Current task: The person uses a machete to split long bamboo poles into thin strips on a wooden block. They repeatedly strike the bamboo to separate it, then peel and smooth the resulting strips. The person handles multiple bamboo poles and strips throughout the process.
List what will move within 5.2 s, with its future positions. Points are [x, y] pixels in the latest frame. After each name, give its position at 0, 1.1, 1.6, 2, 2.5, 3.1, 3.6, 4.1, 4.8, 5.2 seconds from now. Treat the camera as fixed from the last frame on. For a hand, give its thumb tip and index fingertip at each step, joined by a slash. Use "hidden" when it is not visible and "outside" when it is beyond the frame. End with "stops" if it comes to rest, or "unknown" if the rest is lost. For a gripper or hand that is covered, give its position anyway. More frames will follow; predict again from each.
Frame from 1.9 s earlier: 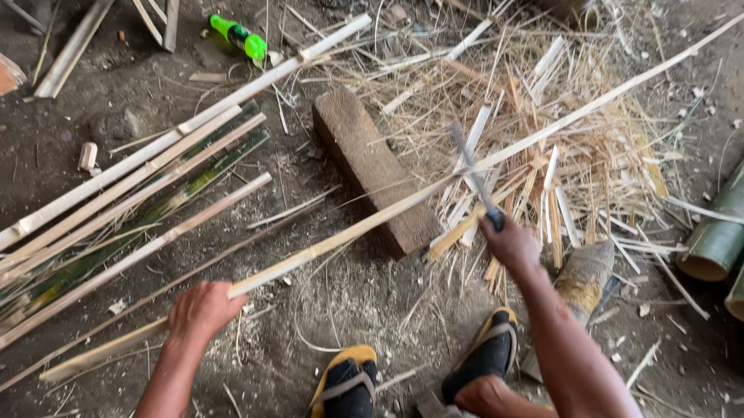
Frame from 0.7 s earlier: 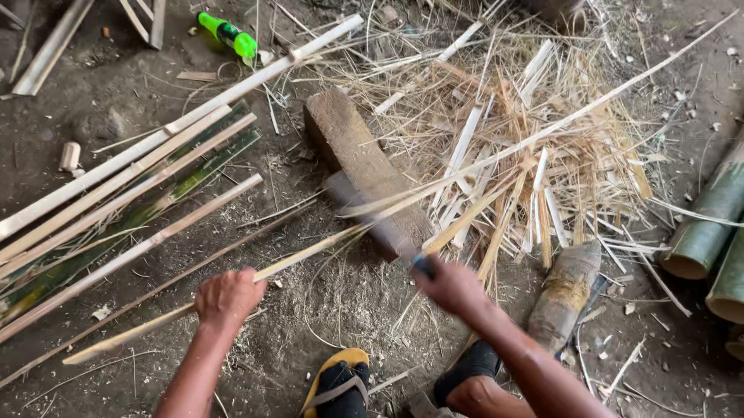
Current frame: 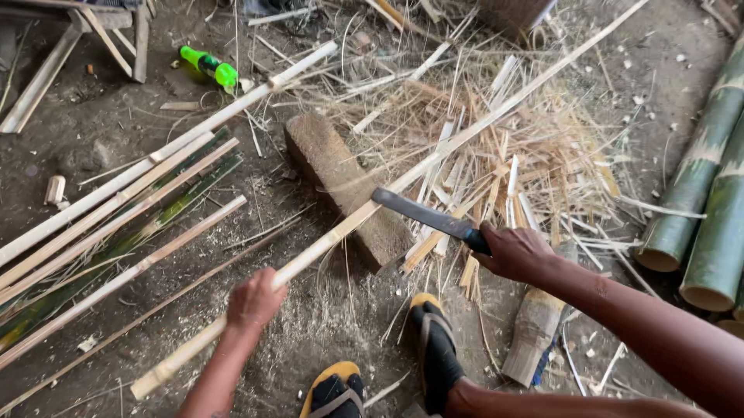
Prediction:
machete with blue-black handle: [437, 221] [384, 208] [450, 181] [311, 282] [379, 216] [356, 238] [415, 208] [432, 203] [409, 219] [464, 171]
long thin bamboo strip: [395, 188] [381, 201] [381, 212] [383, 200] [377, 204] [369, 215] [365, 220] [357, 227] [367, 223] [364, 214]
left hand: [277, 287]/[268, 280] [267, 303]/[260, 315] [230, 340]/[229, 343] [277, 292]/[272, 306] [268, 297]/[262, 314] [218, 313]/[209, 322] [263, 296]/[251, 290] [259, 279]/[245, 285] [273, 287]/[263, 296] [232, 315]/[227, 326]
right hand: [477, 264]/[488, 247] [407, 246]/[422, 244] [460, 217]/[474, 220] [359, 305]/[374, 295] [392, 259]/[411, 258] [399, 265]/[404, 266] [439, 235]/[456, 237] [447, 239]/[463, 237] [429, 254]/[433, 266] [470, 213]/[481, 215]

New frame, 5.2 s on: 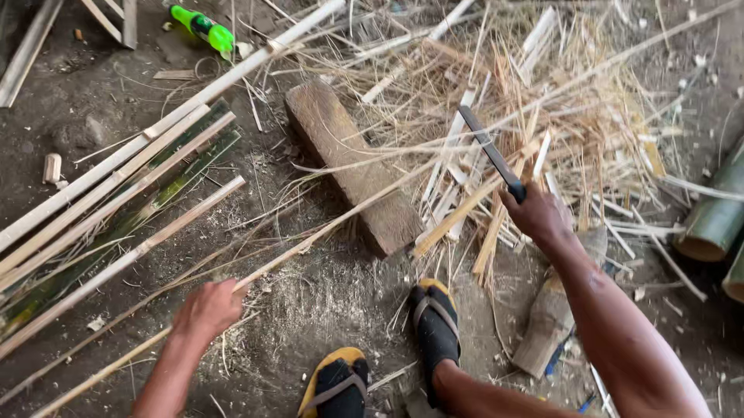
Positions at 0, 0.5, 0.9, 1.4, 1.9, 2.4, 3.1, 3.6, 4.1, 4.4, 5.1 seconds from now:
machete with blue-black handle: [493, 156] [441, 182] [425, 189] [456, 189] [389, 208] [462, 193] [361, 256] [404, 216] [485, 192] [356, 260] [454, 193]
long thin bamboo strip: [378, 197] [375, 202] [375, 192] [369, 214] [356, 219] [361, 227] [346, 243] [335, 236] [333, 246] [327, 242] [353, 232]
left hand: [238, 300]/[233, 310] [268, 265]/[251, 281] [233, 282]/[224, 296] [308, 265]/[302, 273] [311, 255]/[302, 267] [280, 278]/[266, 290] [315, 263]/[297, 287] [285, 272]/[283, 272] [230, 303]/[221, 317] [251, 287]/[239, 305] [361, 235]/[356, 243]
right hand: [496, 204]/[508, 206] [455, 222]/[467, 231] [463, 228]/[469, 232] [467, 235]/[487, 231] [407, 265]/[423, 266] [471, 242]/[481, 250] [408, 290]/[424, 271] [430, 269]/[445, 259] [491, 223]/[504, 228] [421, 285]/[433, 278] [455, 242]/[471, 251]

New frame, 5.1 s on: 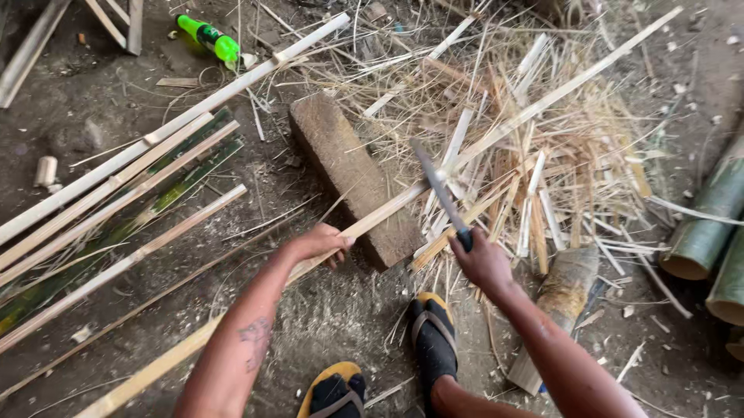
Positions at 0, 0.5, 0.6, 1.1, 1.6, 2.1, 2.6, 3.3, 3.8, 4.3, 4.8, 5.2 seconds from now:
machete with blue-black handle: [444, 197] [485, 178] [478, 181] [369, 247] [362, 262] [378, 239] [403, 220] [482, 184] [340, 266] [423, 211] [488, 181] [345, 248]
long thin bamboo strip: [346, 237] [322, 254] [316, 258] [343, 247] [313, 270] [326, 255] [311, 263] [298, 282] [308, 262] [288, 275] [271, 276] [303, 251]
left hand: [354, 240]/[349, 248] [285, 282]/[271, 296] [293, 264]/[292, 286] [335, 257]/[330, 270] [275, 296]/[269, 312] [312, 263]/[305, 277] [301, 276]/[292, 292] [274, 310]/[258, 318] [297, 277]/[285, 292] [267, 288]/[261, 301] [225, 305]/[218, 319] [308, 257]/[305, 268]
right hand: [446, 245]/[463, 253] [486, 226]/[502, 232] [490, 222]/[505, 230] [420, 277]/[434, 271] [425, 287]/[434, 278] [423, 277]/[438, 278] [431, 269]/[443, 265] [501, 224]/[514, 231] [400, 293]/[413, 280] [439, 258]/[455, 254] [485, 229]/[504, 237] [384, 293]/[404, 284]

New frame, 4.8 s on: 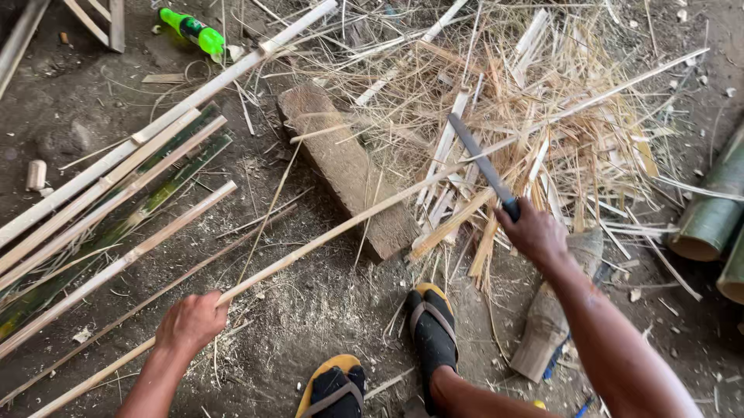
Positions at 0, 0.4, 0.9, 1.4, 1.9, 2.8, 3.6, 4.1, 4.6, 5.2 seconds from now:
machete with blue-black handle: [485, 167] [339, 242] [416, 189] [466, 170] [457, 171] [369, 225] [397, 201] [452, 178] [435, 185] [364, 232]
long thin bamboo strip: [267, 272] [298, 246] [272, 262] [250, 281] [235, 282] [279, 261] [274, 256] [240, 280] [283, 264] [290, 248]
left hand: [222, 302]/[216, 317] [303, 252]/[300, 263] [275, 278]/[268, 293] [237, 306]/[231, 316] [194, 321]/[176, 324] [275, 272]/[271, 284] [281, 263]/[270, 283] [223, 294]/[219, 308] [290, 268]/[289, 273] [283, 261]/[280, 270]
right hand: [482, 217]/[503, 224] [379, 286]/[400, 276] [427, 244]/[446, 237] [472, 221]/[487, 225] [477, 217]/[495, 211] [417, 275]/[428, 267] [436, 247]/[448, 246] [471, 227]/[480, 225] [451, 250]/[466, 250] [424, 258]/[439, 260]

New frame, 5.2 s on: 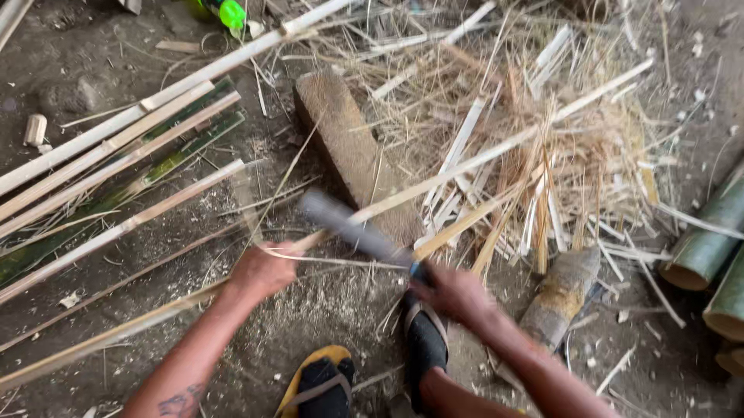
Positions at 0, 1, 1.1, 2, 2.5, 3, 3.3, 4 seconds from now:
machete with blue-black handle: [366, 239] [395, 213] [420, 204] [419, 219] [354, 250] [433, 192] [365, 254] [354, 244]
long thin bamboo strip: [291, 250] [263, 270] [257, 280] [289, 255] [240, 281] [228, 274] [253, 285] [256, 291]
left hand: [282, 262]/[278, 271] [268, 274]/[273, 283] [254, 277]/[254, 285] [354, 228]/[346, 232] [266, 266]/[265, 269] [295, 240]/[290, 253] [295, 269]/[294, 276] [292, 269]/[286, 275]
right hand: [425, 270]/[439, 272] [427, 268]/[441, 265] [431, 261]/[451, 252] [437, 276]/[457, 276] [409, 285]/[422, 267] [448, 244]/[468, 247] [428, 285]/[442, 281] [385, 301]/[406, 291]

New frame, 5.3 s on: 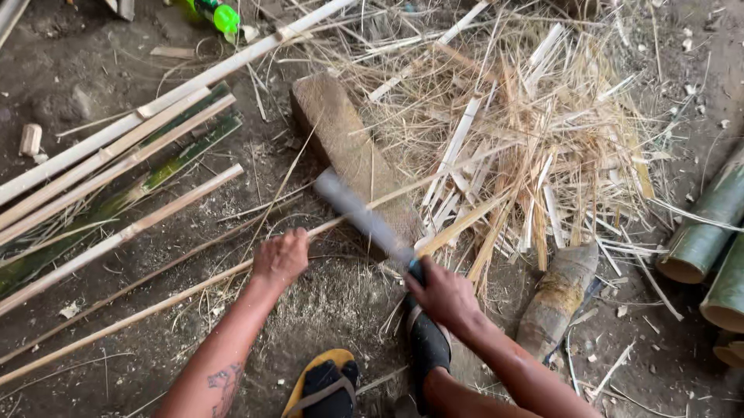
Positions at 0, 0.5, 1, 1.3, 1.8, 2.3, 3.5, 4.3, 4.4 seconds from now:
machete with blue-black handle: [372, 226] [353, 257] [391, 236] [460, 197] [363, 243] [449, 195] [440, 206] [542, 182] [500, 205]
long thin bamboo strip: [267, 257] [270, 263] [241, 276] [244, 278] [269, 266] [227, 283] [276, 259] [235, 290] [226, 303]
left hand: [299, 243]/[297, 241] [305, 244]/[299, 246] [262, 260]/[260, 263] [275, 266]/[274, 275] [311, 249]/[304, 258] [267, 264]/[266, 272] [364, 226]/[348, 232] [276, 272]/[267, 277] [271, 273]/[262, 281]
right hand: [401, 285]/[419, 283] [401, 295]/[415, 277] [445, 280]/[456, 270] [477, 243]/[486, 246] [395, 285]/[414, 280] [449, 249]/[466, 250] [444, 263]/[462, 261] [532, 230]/[541, 247] [509, 250]/[517, 259]

